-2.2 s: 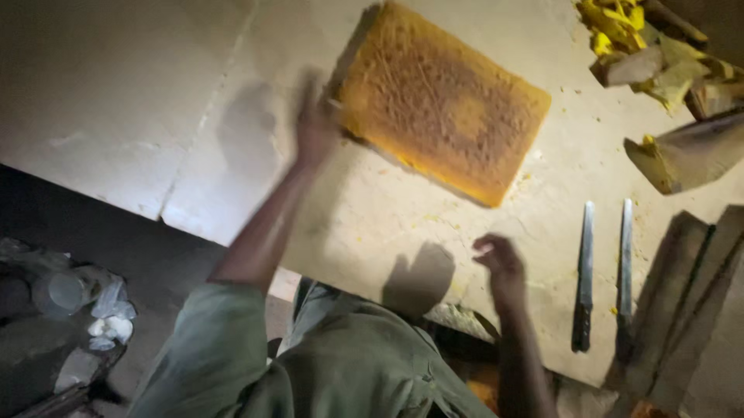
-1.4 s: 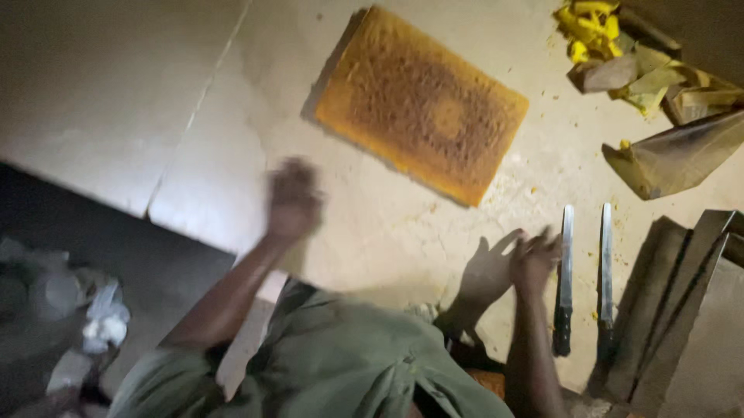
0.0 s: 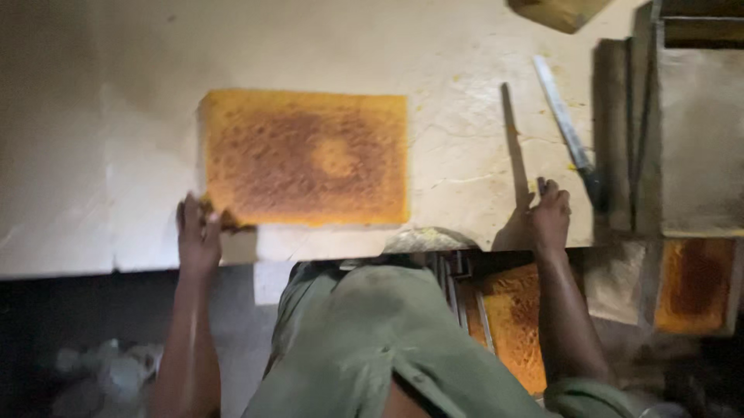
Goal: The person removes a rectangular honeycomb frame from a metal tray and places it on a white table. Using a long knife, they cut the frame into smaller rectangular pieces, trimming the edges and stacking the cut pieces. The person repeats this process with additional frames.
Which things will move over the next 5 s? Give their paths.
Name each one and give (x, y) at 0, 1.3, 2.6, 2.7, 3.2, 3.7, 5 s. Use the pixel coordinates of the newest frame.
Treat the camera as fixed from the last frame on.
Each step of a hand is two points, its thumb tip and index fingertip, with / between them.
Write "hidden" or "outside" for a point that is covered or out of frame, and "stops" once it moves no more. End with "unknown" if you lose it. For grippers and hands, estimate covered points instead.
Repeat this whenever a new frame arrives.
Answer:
long black-handled knife: (516, 157) (303, 135) (315, 174) (287, 148) (254, 108) (249, 151) (361, 113)
left hand: (216, 215)/(192, 195) (279, 222)/(273, 168) (284, 220)/(279, 173) (262, 224)/(248, 176) (256, 233)/(239, 182) (255, 216)/(232, 166) (289, 233)/(288, 183)
right hand: (534, 200)/(547, 180) (309, 172)/(325, 159) (325, 229)/(340, 204) (310, 205)/(326, 179) (275, 178)/(294, 146) (263, 175)/(280, 152) (358, 175)/(381, 144)

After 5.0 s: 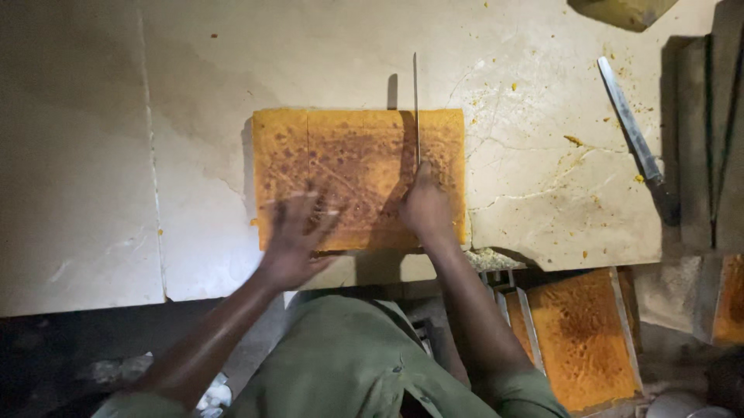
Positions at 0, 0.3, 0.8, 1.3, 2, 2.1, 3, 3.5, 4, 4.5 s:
large golden-brown cake slab: (359, 180) (359, 180) (359, 180) (362, 176) (573, 142) (571, 145) stops
long black-handled knife: (417, 137) (417, 139) (426, 261) (470, 249) (546, 203) (532, 183) (462, 263) (408, 217) (407, 243) (452, 274)
narrow golden-brown cake strip: hidden hidden hidden hidden (469, 180) (443, 181) (330, 216) (338, 245) (337, 248) (331, 247)
left hand: (336, 261)/(334, 210) (395, 248)/(398, 198) (395, 243)/(401, 194) (301, 182)/(282, 146) (461, 145)/(464, 105) (418, 154)/(410, 113) (377, 244)/(373, 181) (403, 247)/(398, 210) (400, 257)/(396, 221) (400, 258)/(410, 235)
right hand: (404, 196)/(428, 163) (400, 181)/(427, 148) (425, 296)/(438, 267) (434, 303)/(454, 290) (492, 244)/(505, 242) (479, 232)/(492, 224) (455, 318)/(461, 306) (409, 275)/(423, 253) (407, 307)/(416, 288) (444, 329)/(462, 309)

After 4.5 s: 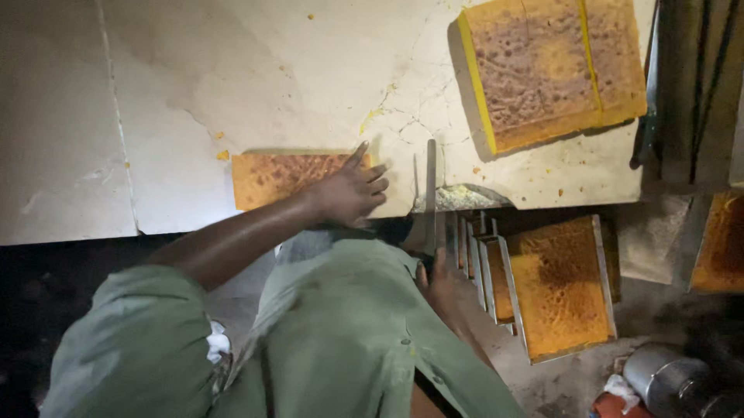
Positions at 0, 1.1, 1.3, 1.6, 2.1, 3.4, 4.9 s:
long black-handled knife: (430, 215) (334, 113) (330, 107) (341, 158) (352, 164) (432, 129) (398, 153)
narrow golden-brown cake strip: (302, 180) (308, 123) (298, 114) (300, 117) (301, 117) (284, 100) (331, 179)
left hand: (373, 192)/(385, 170) (324, 93)/(311, 52) (323, 140)/(311, 101) (322, 152)/(313, 114) (332, 185)/(339, 157) (321, 123)/(318, 59) (388, 174)/(380, 141)
right hand: (420, 268)/(439, 250) (341, 173)/(349, 148) (339, 173)/(349, 145) (350, 225)/(359, 199) (358, 224)/(367, 202) (435, 176)/(440, 172) (391, 222)/(409, 190)

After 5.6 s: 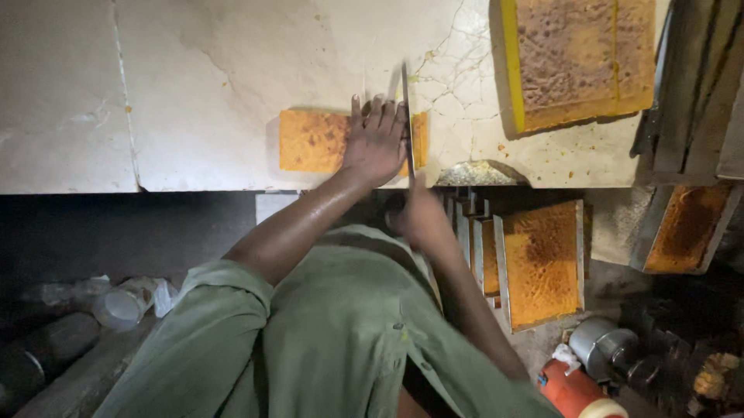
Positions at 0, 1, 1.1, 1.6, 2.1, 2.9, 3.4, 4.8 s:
long black-handled knife: (409, 139) (402, 113) (401, 132) (395, 117) (392, 115) (395, 180) (386, 163) (374, 133)
left hand: (403, 144)/(398, 104) (398, 138)/(390, 101) (396, 143)/(388, 105) (390, 139)/(383, 99) (388, 141)/(381, 102) (381, 144)/(373, 103) (375, 140)/(367, 100) (365, 139)/(354, 98)
right hand: (395, 217)/(418, 184) (383, 191)/(410, 157) (386, 214)/(418, 170) (380, 201)/(409, 158) (377, 194)/(400, 160) (379, 250)/(403, 204) (375, 236)/(401, 190) (362, 210)/(384, 176)

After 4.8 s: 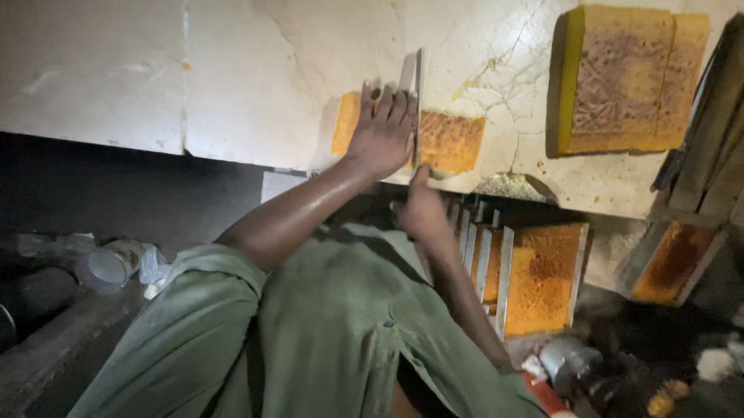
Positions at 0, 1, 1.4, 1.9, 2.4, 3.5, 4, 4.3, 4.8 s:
long black-handled knife: (416, 130) (403, 171) (404, 161) (397, 107) (402, 124) (386, 135) (380, 159) (376, 110) (378, 101)
left hand: (413, 135)/(410, 93) (402, 137)/(399, 95) (397, 134)/(396, 90) (395, 123)/(388, 81) (392, 128)/(390, 86) (382, 131)/(379, 88) (378, 129)/(375, 88) (370, 127)/(370, 83) (367, 123)/(366, 78)
right hand: (391, 205)/(418, 174) (386, 242)/(403, 215) (387, 228)/(410, 195) (373, 178)/(397, 148) (380, 188)/(403, 156) (362, 193)/(389, 171) (365, 224)/(396, 192) (355, 191)/(386, 150) (355, 173)/(385, 138)

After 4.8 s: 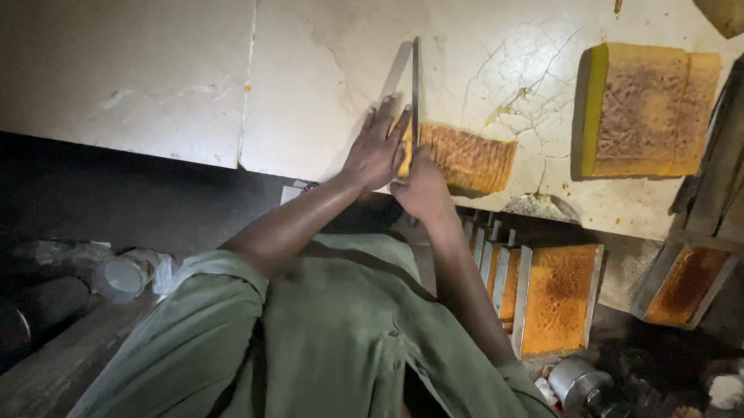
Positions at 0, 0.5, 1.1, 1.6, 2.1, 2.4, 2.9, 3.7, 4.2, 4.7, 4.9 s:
long black-handled knife: (415, 125) (410, 140) (405, 143) (392, 175) (394, 180) (390, 157) (488, 168) (410, 55) outside (367, 111) (487, 212)
narrow golden-brown cake strip: (448, 156) (446, 157) (449, 156) (448, 158) (451, 158) (449, 157) (445, 150) (329, 73) hidden hidden hidden
left hand: (405, 145)/(407, 105) (400, 145)/(404, 105) (396, 144)/(399, 103) (394, 147)/(396, 109) (387, 144)/(391, 107) (384, 143)/(383, 107) (371, 125)/(364, 109) (267, 95)/(255, 45) outside (198, 9)/outside (319, 148)/(301, 100)
right hand: (391, 192)/(420, 159) (384, 210)/(407, 178) (381, 211)/(407, 180) (370, 238)/(398, 215) (366, 253)/(400, 216) (370, 218)/(389, 196) (461, 229)/(473, 217) (379, 116)/(387, 107) outside (371, 173)/(376, 157) (450, 253)/(457, 248)

